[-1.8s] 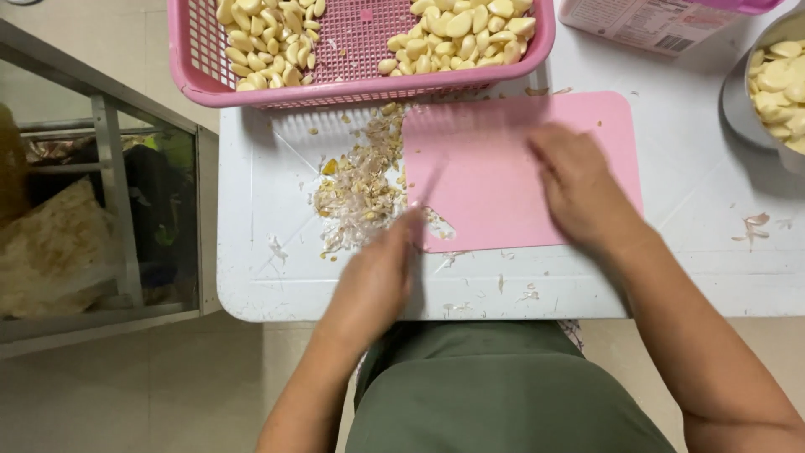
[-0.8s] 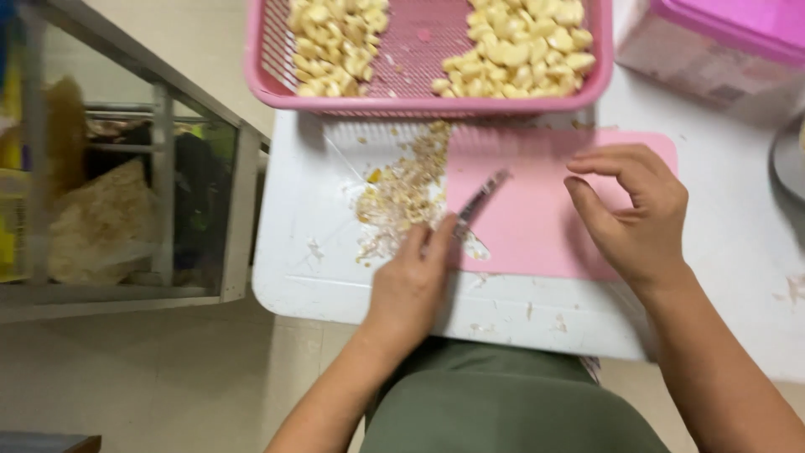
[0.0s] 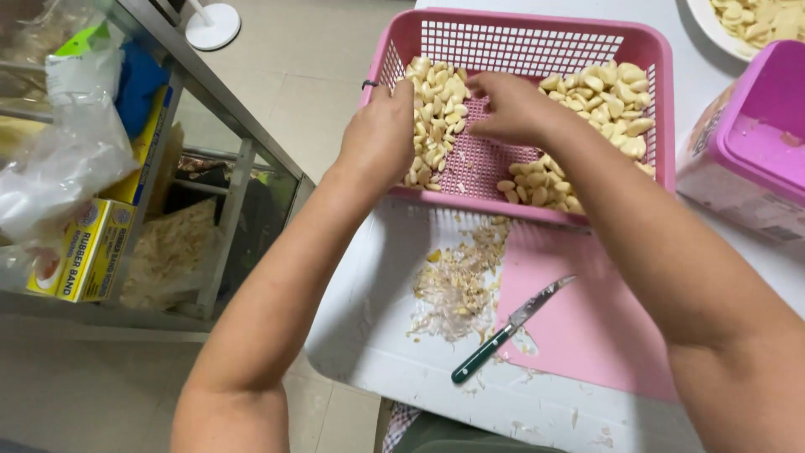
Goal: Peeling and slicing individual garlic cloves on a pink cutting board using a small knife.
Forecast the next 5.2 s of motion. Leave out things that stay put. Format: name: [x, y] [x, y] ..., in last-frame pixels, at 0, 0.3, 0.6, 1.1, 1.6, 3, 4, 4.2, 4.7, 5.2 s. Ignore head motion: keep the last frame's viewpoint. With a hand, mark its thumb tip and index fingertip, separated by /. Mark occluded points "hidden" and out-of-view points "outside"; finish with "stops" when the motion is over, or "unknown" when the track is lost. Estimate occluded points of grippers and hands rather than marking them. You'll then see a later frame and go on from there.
handful of garlic cloves: [434, 122] [437, 116] [436, 122] [436, 128] [439, 125] [573, 188] [679, 313] [669, 309] [669, 294] [663, 307]
left hand: [397, 127]/[406, 99] [416, 115]/[409, 106] [428, 113]/[417, 96] [436, 108]/[414, 97] [434, 102]/[419, 104] [578, 199]/[557, 170] [629, 319]/[656, 293] [678, 419]/[686, 413] [668, 348]/[668, 340] [641, 338]/[653, 267]
right hand: [470, 134]/[461, 88] [437, 170]/[453, 105] [436, 170]/[442, 90] [436, 176]/[438, 92] [420, 162]/[434, 107] [533, 271]/[571, 198] [738, 374]/[742, 342] [678, 436]/[693, 413] [706, 368]/[699, 364] [659, 362]/[706, 286]

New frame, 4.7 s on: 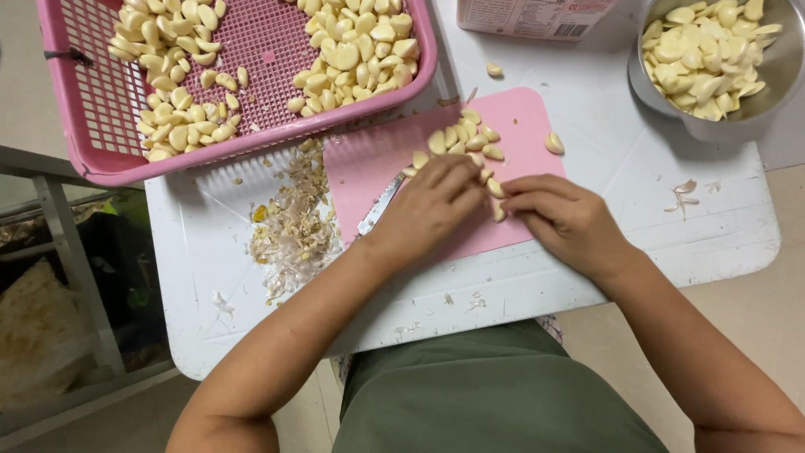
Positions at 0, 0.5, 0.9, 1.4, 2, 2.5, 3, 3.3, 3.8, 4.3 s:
small green-handled knife: [365, 229] [364, 228] [363, 227] [362, 226] [383, 211] [442, 215] [440, 210] [439, 208] [438, 204] [432, 222]
handful of garlic cloves: [460, 151] [474, 164] [454, 154] stops
small peeled garlic clove: [494, 70] [494, 70] [492, 94] [489, 122] [471, 176] [453, 183] [448, 183] [448, 183] [448, 189] [448, 194]
left hand: [478, 205]/[476, 196] [465, 203]/[444, 129] [400, 178]/[399, 142] [358, 246]/[354, 217] [375, 223]/[387, 178] [436, 224]/[431, 175] [435, 217]/[434, 173] [431, 214]/[431, 174] [430, 212]/[428, 176] [423, 220]/[431, 193]
right hand: [514, 207]/[504, 207] [484, 219]/[499, 125] [500, 94]/[481, 72] [485, 144]/[479, 114] [473, 185]/[468, 161] [450, 196]/[461, 172] [442, 197]/[455, 176] [444, 195]/[458, 181] [438, 192]/[455, 181] [439, 206]/[454, 189]

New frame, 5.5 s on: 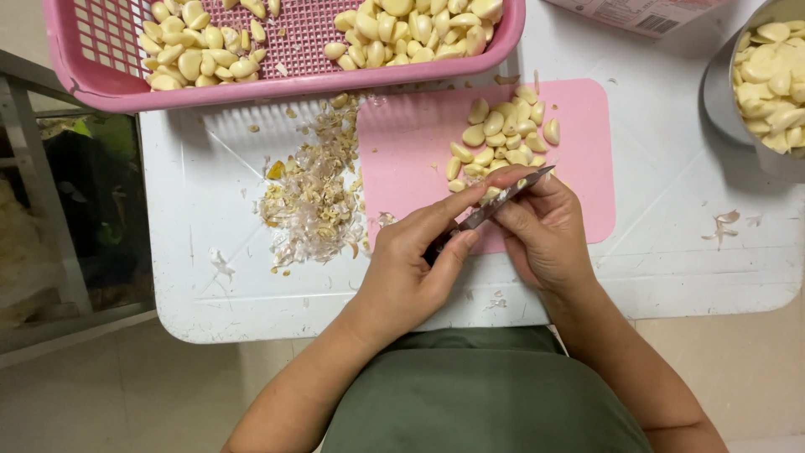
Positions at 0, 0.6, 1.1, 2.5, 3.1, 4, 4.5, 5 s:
small green-handled knife: [475, 219] [479, 210] [462, 209] [482, 229] [398, 193] [370, 207] [381, 234] [387, 251]
small peeled garlic clove: [492, 193] [497, 185] [490, 191] [502, 197] [524, 171] hidden hidden hidden
plump garlic clove: hidden hidden hidden hidden hidden [535, 170] [530, 186] [503, 199]
left hand: [476, 229]/[487, 182] [473, 225]/[491, 187] [457, 227]/[462, 175] [479, 242]/[493, 201] [397, 199]/[405, 165] [369, 206]/[369, 189] [383, 239]/[387, 205] [385, 265]/[396, 216]
right hand: [494, 202]/[499, 182] [490, 200]/[497, 181] [498, 197]/[497, 176] [506, 205]/[504, 179] [538, 175]/[524, 157] [545, 177]/[529, 148] [548, 182]/[507, 168] [525, 189]/[473, 171]

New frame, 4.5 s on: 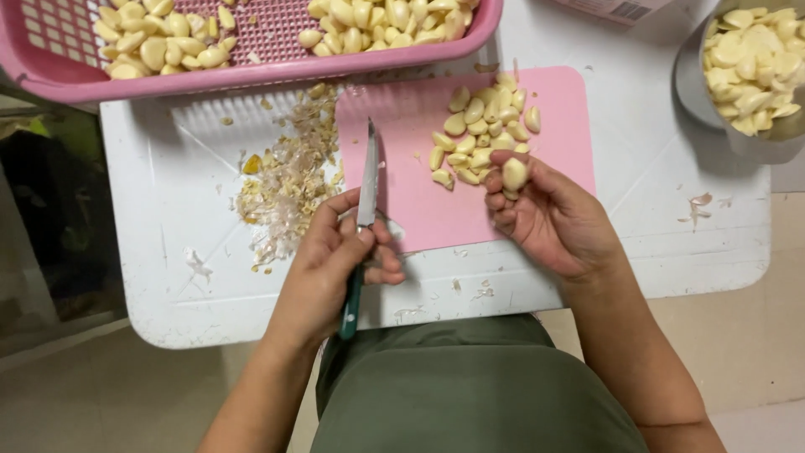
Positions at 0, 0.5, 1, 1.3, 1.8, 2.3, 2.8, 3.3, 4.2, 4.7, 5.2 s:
small green-handled knife: [365, 226] [372, 243] [400, 221] [433, 241] [437, 243] [412, 229] [436, 236] [429, 236] [417, 227] [437, 241] [410, 229]
plump garlic clove: [513, 174] [487, 187] [464, 205] [462, 201] [466, 203] [458, 202] [463, 202] [459, 201] [458, 208] [466, 204] [466, 210]
left hand: [367, 232]/[369, 197] [370, 258]/[379, 208] [390, 231]/[401, 200] [425, 255]/[434, 208] [430, 255]/[448, 211] [414, 236]/[430, 193] [429, 247]/[444, 204] [426, 245]/[444, 207] [412, 231]/[427, 199] [431, 251]/[449, 213] [404, 232]/[423, 199]
right hand: [531, 169]/[490, 156] [508, 175]/[456, 159] [478, 207]/[457, 177] [474, 205]/[458, 173] [474, 208]/[461, 179] [473, 202]/[458, 181] [468, 213]/[465, 184] [467, 211]/[462, 187] [474, 209]/[466, 193] [469, 213]/[464, 189] [478, 207]/[464, 188]

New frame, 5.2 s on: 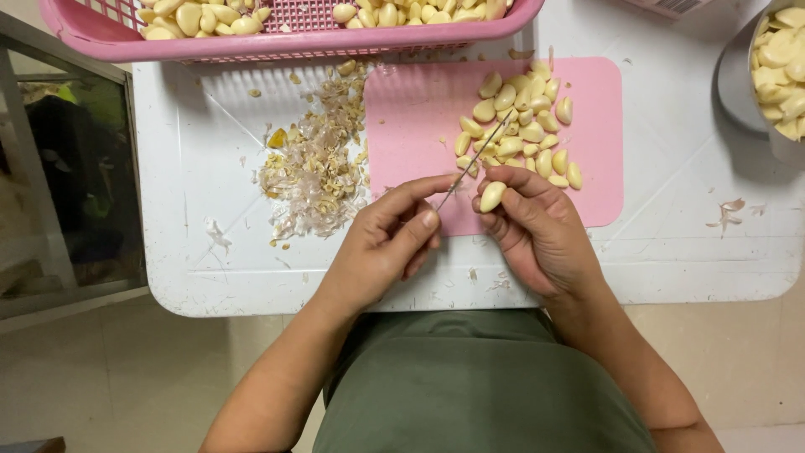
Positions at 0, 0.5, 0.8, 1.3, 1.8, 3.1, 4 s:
small green-handled knife: [436, 210] [467, 231] [446, 216] [424, 204] [387, 187] [435, 226] [446, 224]
plump garlic clove: [492, 196] [491, 196] [488, 202] [495, 214] [607, 173] [513, 223] [523, 220]
slim garlic clove: [560, 161] [560, 161] [560, 161] [560, 161] [563, 160] [477, 206] [484, 209]
left hand: [431, 212]/[452, 180] [458, 241]/[483, 199] [436, 225]/[459, 191] [416, 212]/[437, 177] [380, 191]/[383, 170] [402, 272]/[434, 229] [405, 270]/[442, 225]
right hand: [505, 194]/[491, 175] [496, 210]/[486, 167] [499, 208]/[483, 163] [508, 213]/[484, 184] [560, 167]/[574, 154] [476, 213]/[481, 202] [479, 212]/[485, 201]

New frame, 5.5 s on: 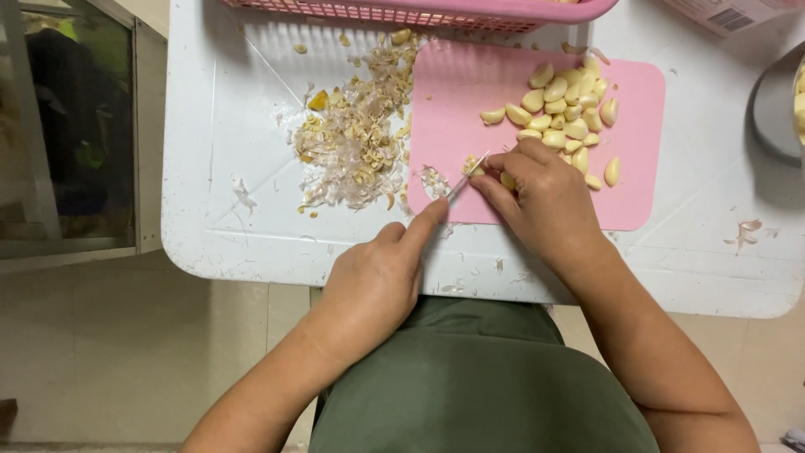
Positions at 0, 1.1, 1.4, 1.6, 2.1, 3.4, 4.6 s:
small green-handled knife: [445, 201] [421, 207] [414, 216] [428, 233] [406, 218] [437, 213] [450, 205]
plump garlic clove: [508, 181] [517, 185] [532, 194] [535, 188] [563, 184] [513, 193] [515, 193]
slim garlic clove: hidden [533, 192] [540, 198] [545, 201] [549, 171] [512, 178] [515, 178]
blunt-ended garlic clove: [475, 167] [476, 172] [514, 163] [522, 155] [545, 151] [483, 182] [484, 182]
left hand: [409, 249]/[442, 205] [411, 229]/[436, 188] [408, 239]/[424, 190] [421, 250]/[440, 209] [401, 238]/[411, 181] [414, 253]/[436, 215] [421, 244]/[452, 209]
right hand: [479, 180]/[489, 169] [478, 183]/[484, 168] [523, 165]/[512, 177] [535, 164]/[507, 164] [560, 160]/[528, 141] [473, 187]/[484, 175] [476, 191]/[486, 176]

